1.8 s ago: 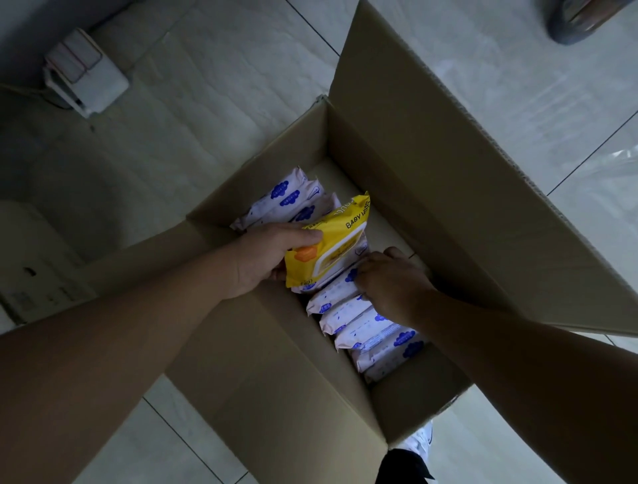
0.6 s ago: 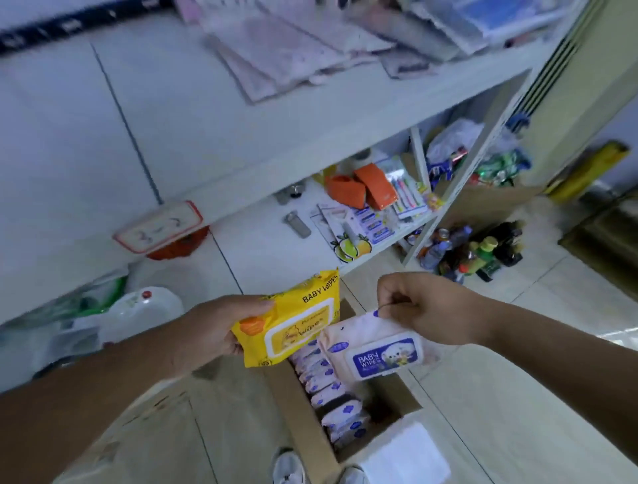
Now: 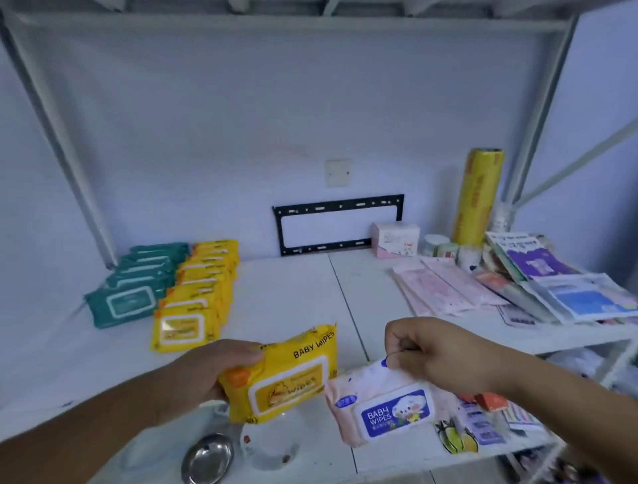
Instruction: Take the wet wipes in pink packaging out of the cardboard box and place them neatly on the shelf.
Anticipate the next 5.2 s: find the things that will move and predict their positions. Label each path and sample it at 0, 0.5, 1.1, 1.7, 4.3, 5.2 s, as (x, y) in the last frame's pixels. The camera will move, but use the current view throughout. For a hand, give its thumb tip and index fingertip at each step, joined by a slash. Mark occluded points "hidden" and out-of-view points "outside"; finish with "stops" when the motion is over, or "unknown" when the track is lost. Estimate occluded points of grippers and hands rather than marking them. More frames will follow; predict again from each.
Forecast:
yellow baby wipes pack: (283, 376) (157, 380) (195, 353) (190, 345) (190, 337) (190, 337)
pink baby wipes pack: (387, 404) (176, 368) (156, 344) (158, 332) (252, 243) (246, 235)
left hand: (262, 357)/(280, 355) (114, 360)/(145, 361) (174, 335)/(178, 334) (172, 315)/(170, 318) (213, 275)/(210, 282) (215, 274)/(214, 278)
right hand: (390, 357)/(401, 363) (252, 338)/(255, 342) (246, 333)/(253, 338) (246, 323)/(250, 330) (271, 237)/(271, 240) (266, 244)/(272, 244)

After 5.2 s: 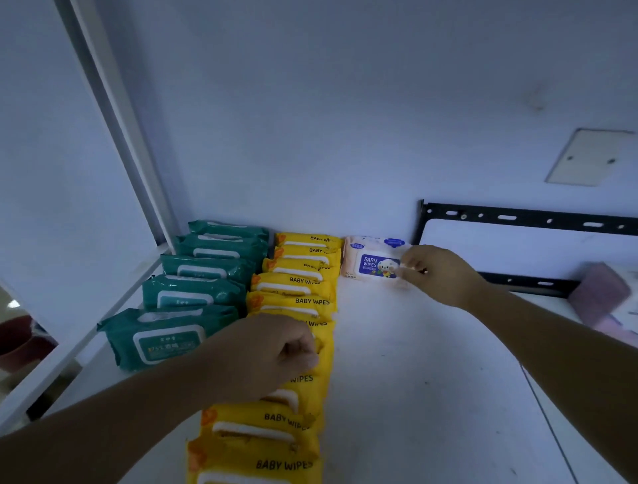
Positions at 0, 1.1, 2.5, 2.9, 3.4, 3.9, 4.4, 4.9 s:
left hand: (320, 355)/(313, 357) outside outside outside outside outside outside outside
right hand: (397, 269)/(403, 266) outside outside outside outside outside outside outside

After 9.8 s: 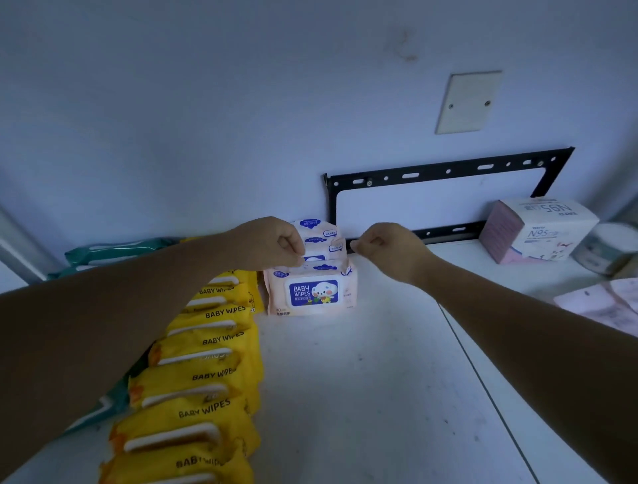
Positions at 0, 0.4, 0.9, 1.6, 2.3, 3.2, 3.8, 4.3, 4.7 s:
left hand: (302, 261)/(303, 254) (331, 298)/(330, 295) (464, 460)/(454, 441) outside outside outside outside outside outside
right hand: (352, 240)/(366, 254) (389, 283)/(398, 300) (520, 427)/(525, 434) outside outside outside outside outside outside

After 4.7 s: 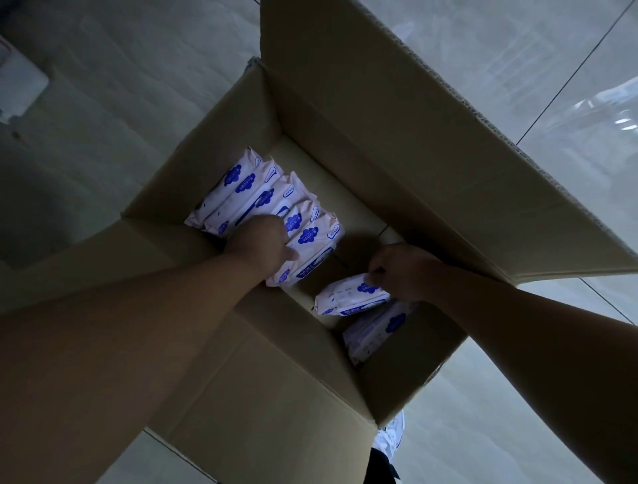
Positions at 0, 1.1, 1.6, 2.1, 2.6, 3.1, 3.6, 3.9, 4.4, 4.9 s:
pink baby wipes pack: (307, 250) (329, 238) hidden hidden hidden hidden hidden hidden hidden hidden
pink baby wipes pack: (352, 296) (459, 366) hidden hidden hidden hidden hidden hidden hidden hidden
left hand: (301, 254)/(280, 249) (288, 209)/(254, 202) unknown
right hand: (365, 276)/(368, 276) (518, 300)/(538, 326) unknown

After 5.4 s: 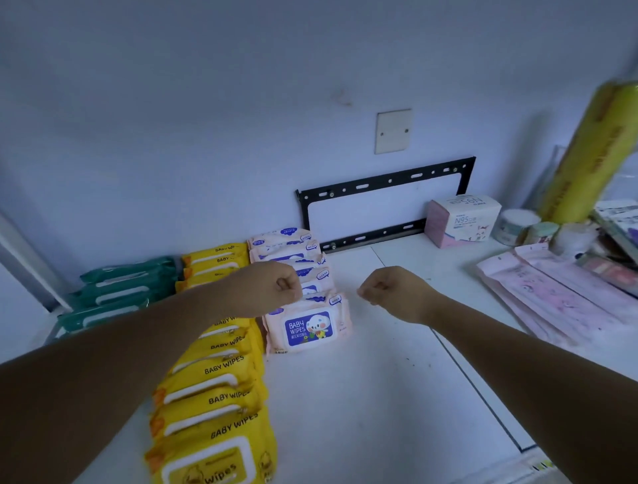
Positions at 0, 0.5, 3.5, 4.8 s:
left hand: (299, 294)/(300, 295) (414, 399)/(408, 404) outside outside
right hand: (359, 288)/(365, 296) (495, 424)/(493, 425) outside outside

